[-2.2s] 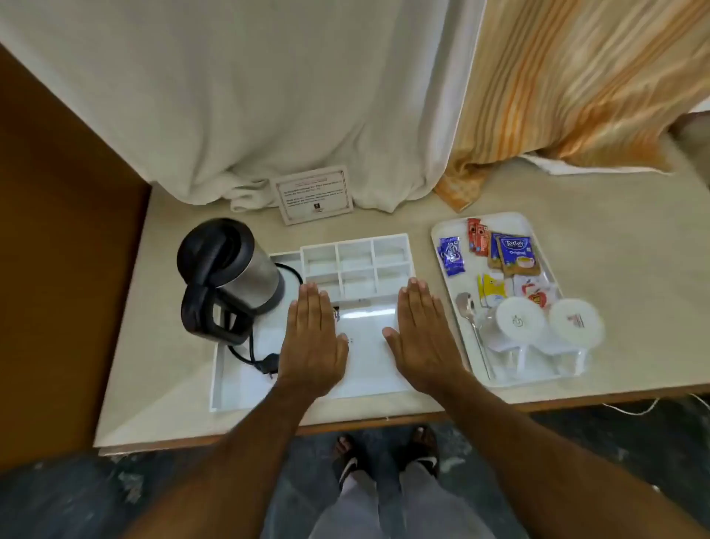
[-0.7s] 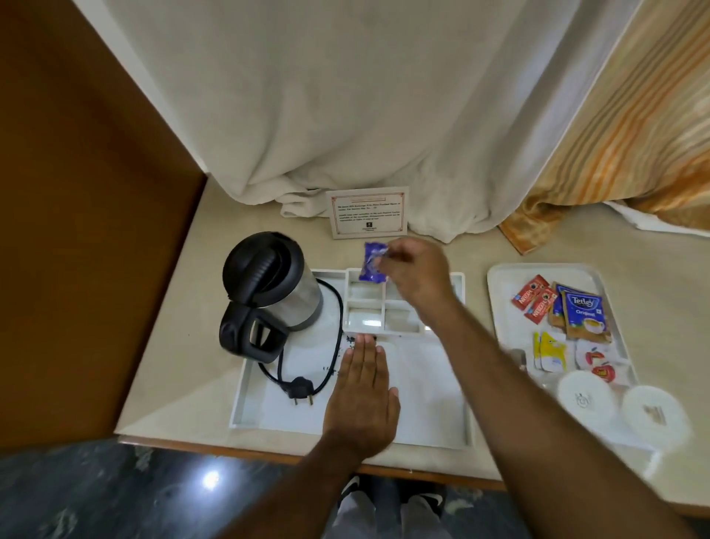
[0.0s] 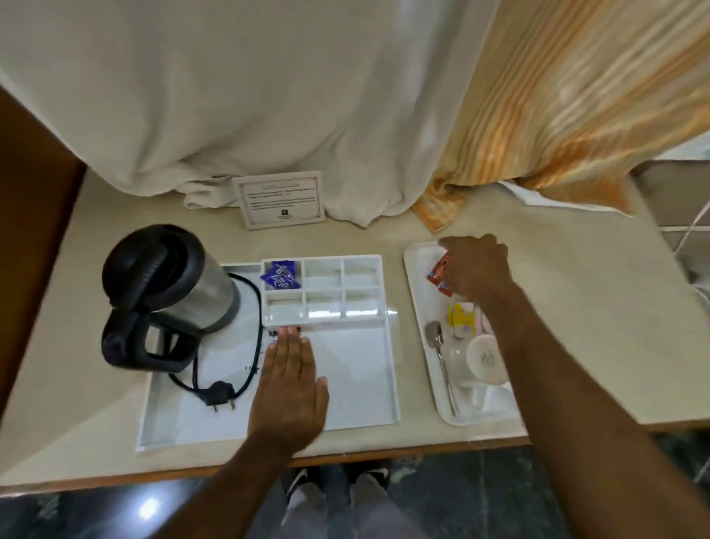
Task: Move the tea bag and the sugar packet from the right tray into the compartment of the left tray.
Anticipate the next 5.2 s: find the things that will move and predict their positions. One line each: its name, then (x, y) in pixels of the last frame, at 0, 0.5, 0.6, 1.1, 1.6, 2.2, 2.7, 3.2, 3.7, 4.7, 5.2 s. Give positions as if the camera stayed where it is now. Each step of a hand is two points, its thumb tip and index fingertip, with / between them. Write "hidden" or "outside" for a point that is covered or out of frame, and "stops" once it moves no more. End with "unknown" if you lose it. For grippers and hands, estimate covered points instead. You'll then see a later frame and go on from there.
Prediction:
red coffee sachets: (440, 273) (431, 266) (407, 249) (320, 272) stops
blue Tetley tea bags: (481, 285) (481, 285) (481, 285) (481, 285) (476, 278) (437, 238) (354, 267) (353, 265) (351, 264) (365, 268) (365, 268)
yellow sachets: (461, 318) (461, 318) (461, 318) (461, 318) (461, 318) (461, 318) hidden hidden hidden (429, 267) (278, 305)
right hand: (446, 272)/(445, 250) (441, 266)/(440, 263) (417, 252)/(418, 250) (323, 264)/(320, 240) (489, 295)/(472, 264) (420, 247)/(424, 232) (356, 266)/(359, 262) (360, 259)/(360, 257) (350, 273)/(356, 250) (425, 280)/(432, 269) (291, 297)/(283, 294)

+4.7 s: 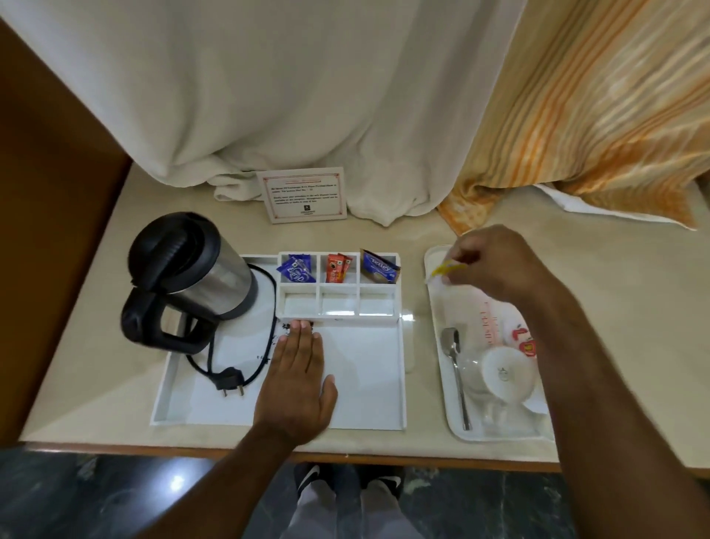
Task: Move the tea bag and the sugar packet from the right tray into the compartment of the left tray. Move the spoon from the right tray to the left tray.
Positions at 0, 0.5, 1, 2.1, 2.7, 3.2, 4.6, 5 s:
yellow sachets: (444, 270) (289, 299) (297, 299) stops
white and red sugar packets: (522, 339) (522, 339) (522, 339) (332, 288) (329, 301) (336, 301) stops
metal spoon: (457, 373) (457, 373) (457, 373) (457, 373) (457, 373) (451, 379) (402, 390) (402, 390)
white cup with grey logo: (500, 377) (500, 377) (500, 377) (500, 377) (500, 377) (500, 377) (500, 377) (530, 392)
white cup with red logo: (537, 396) (537, 396) (537, 396) (537, 396) (537, 396) (537, 396) (537, 396) (575, 394)
left hand: (331, 376)/(315, 332) (330, 378)/(311, 333) (326, 379)/(310, 338) (329, 378)/(314, 336) (329, 378)/(314, 334) (330, 377)/(314, 333) (327, 378)/(312, 341) (530, 416)/(493, 329)
right hand: (440, 284)/(448, 273) (302, 292)/(295, 288) (474, 277)/(468, 258) (335, 286)/(331, 275) (332, 298)/(332, 267) (454, 347)/(454, 346) (480, 395)/(475, 394) (529, 414)/(578, 351)

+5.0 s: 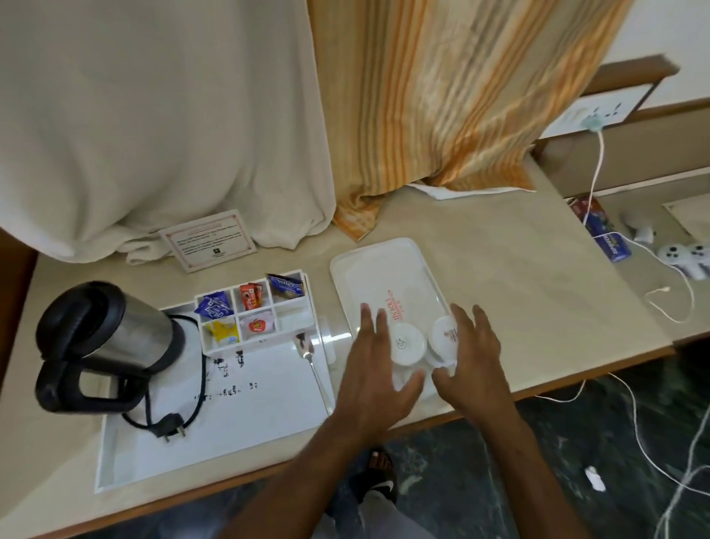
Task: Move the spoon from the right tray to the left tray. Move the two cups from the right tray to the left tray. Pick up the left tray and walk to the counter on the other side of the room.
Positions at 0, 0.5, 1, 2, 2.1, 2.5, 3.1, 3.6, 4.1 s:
small blue sachets: (214, 304) (214, 304) (214, 304) (203, 319) (183, 332) outside outside hidden hidden
red coffee sachets: (251, 296) (251, 296) (251, 296) (252, 306) (235, 314) (61, 407) outside outside hidden
blue Tetley tea bags: (285, 286) (285, 286) (285, 286) (282, 290) (264, 293) (78, 366) outside outside hidden
yellow sachets: (222, 330) (222, 330) (222, 330) (213, 345) (196, 358) (8, 499) outside hidden hidden
white and red sugar packets: (259, 325) (259, 325) (259, 325) (263, 335) (249, 342) (97, 431) outside outside outside
metal spoon: (314, 370) (314, 370) (310, 371) (303, 373) (294, 375) (160, 439) outside outside hidden
white cup with grey logo: (404, 348) (286, 360) (217, 383) (225, 400) (217, 416) outside outside outside hidden
white cup with red logo: (446, 340) (333, 350) (265, 371) (282, 379) (274, 387) (148, 462) outside outside outside
large white compartment tray with kettle: (214, 378) (214, 378) (214, 378) (213, 391) (206, 404) outside outside outside hidden
left hand: (424, 369)/(380, 308) (308, 373)/(281, 327) (243, 396)/(211, 353) (110, 452)/(94, 451) (95, 480)/(77, 483) outside outside unknown
right hand: (435, 370)/(455, 308) (330, 377)/(328, 314) (265, 401)/(258, 338) (313, 331)/(325, 347) (302, 333)/(316, 350) (157, 384)/(183, 396) outside outside outside

